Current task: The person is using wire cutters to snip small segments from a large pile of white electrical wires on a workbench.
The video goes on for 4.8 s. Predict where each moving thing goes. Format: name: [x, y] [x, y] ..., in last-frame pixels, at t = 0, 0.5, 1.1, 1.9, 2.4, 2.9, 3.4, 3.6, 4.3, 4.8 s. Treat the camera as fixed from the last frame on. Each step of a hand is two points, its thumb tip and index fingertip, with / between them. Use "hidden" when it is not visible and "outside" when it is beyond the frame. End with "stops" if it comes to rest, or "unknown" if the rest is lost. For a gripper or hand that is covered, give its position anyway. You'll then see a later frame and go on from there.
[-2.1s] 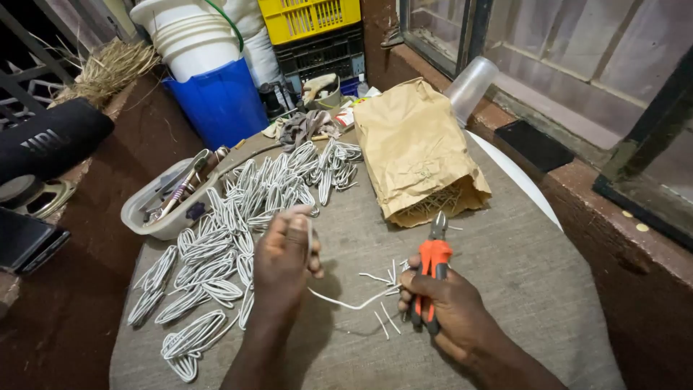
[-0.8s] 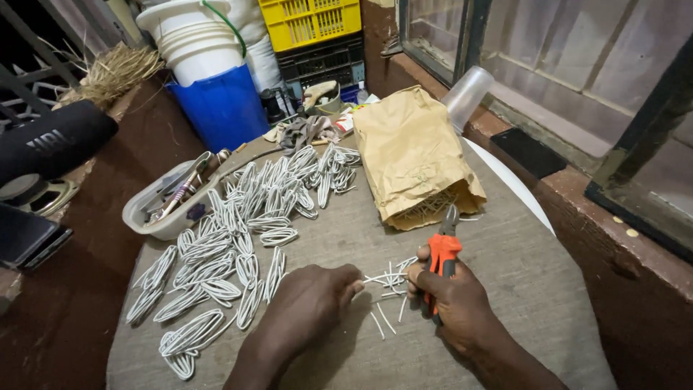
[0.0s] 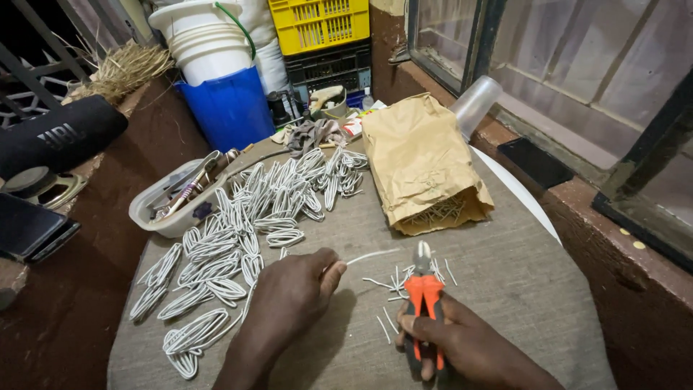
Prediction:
orange-handled wire cutters: [424, 298] [396, 323] [400, 274] [393, 271] [393, 272] [397, 275] [402, 276] [393, 280] [403, 293] [397, 285]
coiled white wire bundle: [346, 263] [354, 258] [355, 242] [354, 246] [358, 248] [363, 255] [369, 257] [357, 259] [347, 261] [349, 315]
left hand: [343, 267]/[327, 279] [351, 263]/[338, 274] [352, 253]/[341, 255] [354, 257]/[344, 257] [356, 258]/[349, 261] [364, 264]/[352, 268] [368, 265]/[363, 266] [355, 266]/[355, 272] [351, 262]/[354, 250] [367, 269]/[368, 269]
right hand: [404, 316]/[401, 321] [389, 328]/[387, 347] [388, 287]/[383, 272] [380, 285]/[376, 268] [380, 285]/[375, 269] [377, 288]/[397, 247] [377, 280]/[380, 297] [370, 290]/[392, 321] [397, 314]/[391, 312] [384, 301]/[379, 271]

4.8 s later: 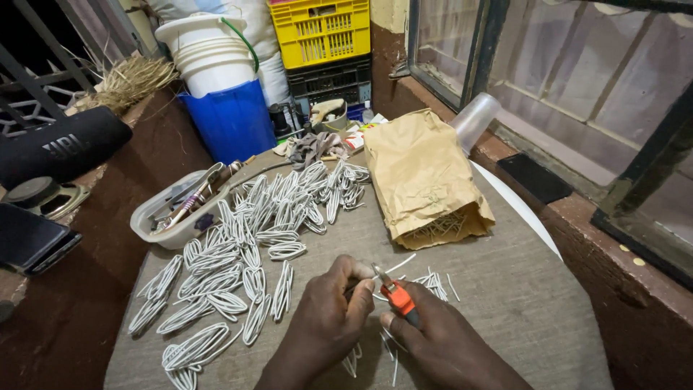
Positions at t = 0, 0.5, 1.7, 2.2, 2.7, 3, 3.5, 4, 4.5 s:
orange-handled wire cutters: [400, 300] [421, 279] [398, 315] [397, 303] [402, 307] [406, 309] [417, 335] stops
coiled white wire bundle: [352, 330] [363, 311] [358, 277] [370, 281] [375, 282] [374, 303] [364, 301] [385, 302] [379, 306]
left hand: [370, 284]/[371, 284] [380, 293]/[395, 275] [360, 276]/[360, 286] [369, 279]/[379, 288] [373, 285]/[380, 292] [382, 306]/[366, 305] [361, 262]/[382, 285] [372, 277]/[385, 294] [388, 298]/[393, 258]
right hand: [387, 317]/[381, 285] [398, 286]/[389, 281] [380, 331]/[380, 333] [383, 318]/[373, 315] [373, 305]/[370, 316] [384, 313]/[397, 312] [403, 355]/[413, 323] [406, 311]/[412, 323] [377, 345]/[371, 343]

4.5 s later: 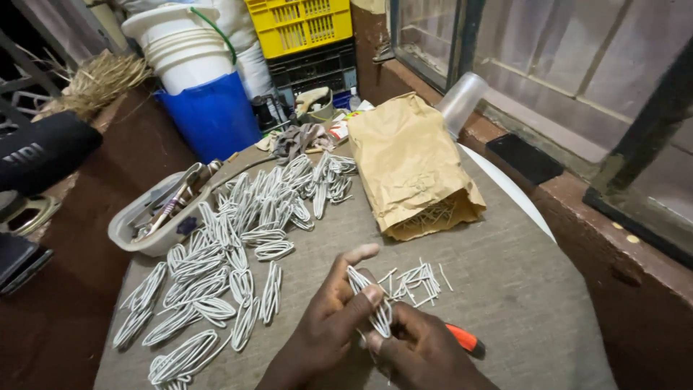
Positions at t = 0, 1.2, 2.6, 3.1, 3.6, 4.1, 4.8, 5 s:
coiled white wire bundle: [370, 300] [377, 295] [391, 293] [381, 313] [359, 312] [408, 347] [455, 343] [452, 333]
left hand: [378, 292]/[382, 249] [386, 292]/[380, 293] [380, 306]/[386, 272] [398, 322]/[389, 321] [352, 258]/[371, 276] [442, 365]/[419, 315] [468, 361]/[423, 346] [459, 341]/[443, 340]
right hand: [371, 339]/[365, 337] [426, 297]/[437, 364] [403, 287]/[422, 326] [393, 310]/[399, 315] [417, 293]/[414, 328] [442, 253]/[411, 252] [505, 196]/[495, 245] [525, 192]/[505, 239]

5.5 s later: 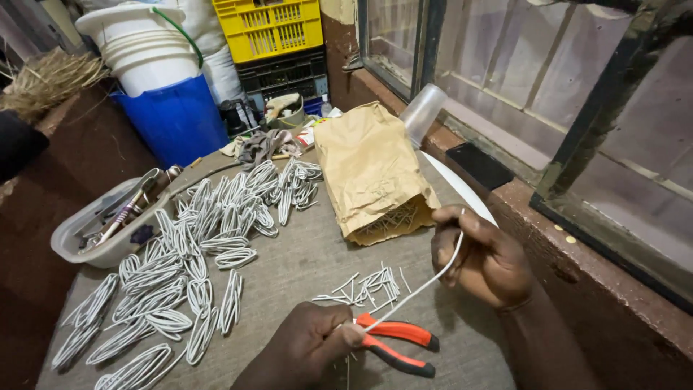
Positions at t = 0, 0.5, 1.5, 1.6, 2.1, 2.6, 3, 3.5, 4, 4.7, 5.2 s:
orange-handled wire cutters: [382, 338] [382, 338] [382, 338] [382, 338] [366, 334] [364, 307] [340, 307] [345, 311] [353, 311] [359, 320] [350, 319]
coiled white wire bundle: [363, 330] [346, 311] [321, 334] [318, 345] [269, 379] [268, 383] [316, 275] [333, 285] [336, 289] stops
left hand: [362, 330]/[339, 355] [333, 298]/[329, 355] [324, 300]/[355, 318] [340, 309]/[369, 314] [303, 297]/[309, 313] [311, 282]/[308, 305] [314, 279]/[319, 283] [328, 297]/[337, 286] [334, 299]/[329, 298] [333, 304]/[336, 303] [328, 298]/[325, 307]
right hand: [467, 222]/[433, 219] [449, 215]/[441, 213] [405, 244]/[409, 241] [389, 258]/[397, 259] [391, 371]/[392, 325] [380, 321]/[357, 318] [362, 322]/[344, 313] [352, 324]/[344, 310] [341, 323]/[337, 313] [349, 339]/[350, 339] [346, 340]/[345, 340]

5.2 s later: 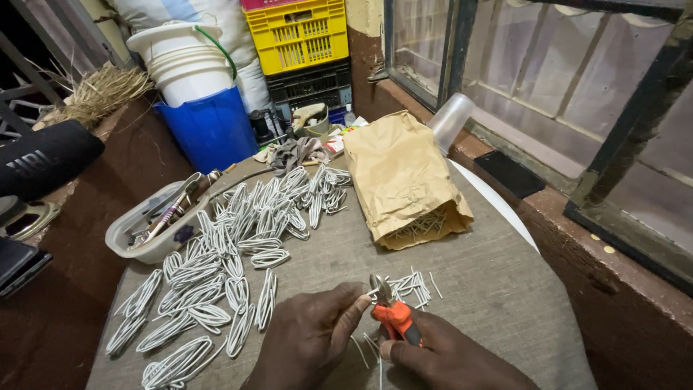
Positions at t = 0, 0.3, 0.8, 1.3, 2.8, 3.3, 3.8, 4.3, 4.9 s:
orange-handled wire cutters: [394, 320] [393, 318] [399, 310] [398, 332] [389, 311] [381, 309] [389, 318] [393, 314] [399, 321]
coiled white wire bundle: [367, 296] [366, 295] [368, 293] [371, 311] [346, 284] [351, 288] [356, 292] [364, 289] [347, 292]
left hand: [363, 302]/[360, 311] [362, 300]/[362, 302] [368, 300]/[364, 302] [373, 318]/[377, 325] [345, 289]/[339, 297] [350, 293]/[344, 300] [355, 296]/[344, 306] [362, 298]/[357, 302] [345, 296]/[362, 307]
right hand: [380, 345]/[378, 344] [376, 344]/[373, 344] [381, 318]/[386, 307] [388, 366]/[394, 376] [376, 330]/[368, 307] [370, 327]/[367, 301] [383, 349]/[370, 315] [376, 324]/[380, 315] [392, 347]/[398, 357]

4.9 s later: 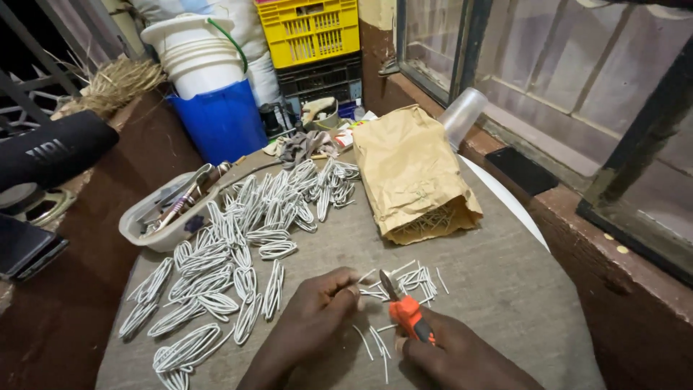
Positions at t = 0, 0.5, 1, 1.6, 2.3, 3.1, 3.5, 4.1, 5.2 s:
orange-handled wire cutters: [408, 314] [417, 313] [404, 302] [402, 301] [409, 294] [396, 313] [389, 310] [391, 311] [420, 281]
coiled white wire bundle: [356, 284] [352, 277] [369, 273] [371, 280] [363, 279] [347, 277] [353, 284] [361, 286] [372, 294]
left hand: [354, 288]/[372, 299] [349, 278]/[355, 286] [367, 277]/[375, 277] [372, 286]/[377, 285] [366, 284]/[360, 301] [353, 278]/[356, 274] [364, 284]/[358, 293] [369, 288]/[358, 295] [378, 299]/[370, 271]
right hand: [400, 340]/[406, 350] [419, 342]/[391, 315] [399, 329]/[384, 297] [389, 321]/[388, 300] [391, 312]/[390, 318] [387, 346]/[375, 342] [380, 336]/[365, 316] [379, 332]/[356, 305] [391, 295]/[393, 288]

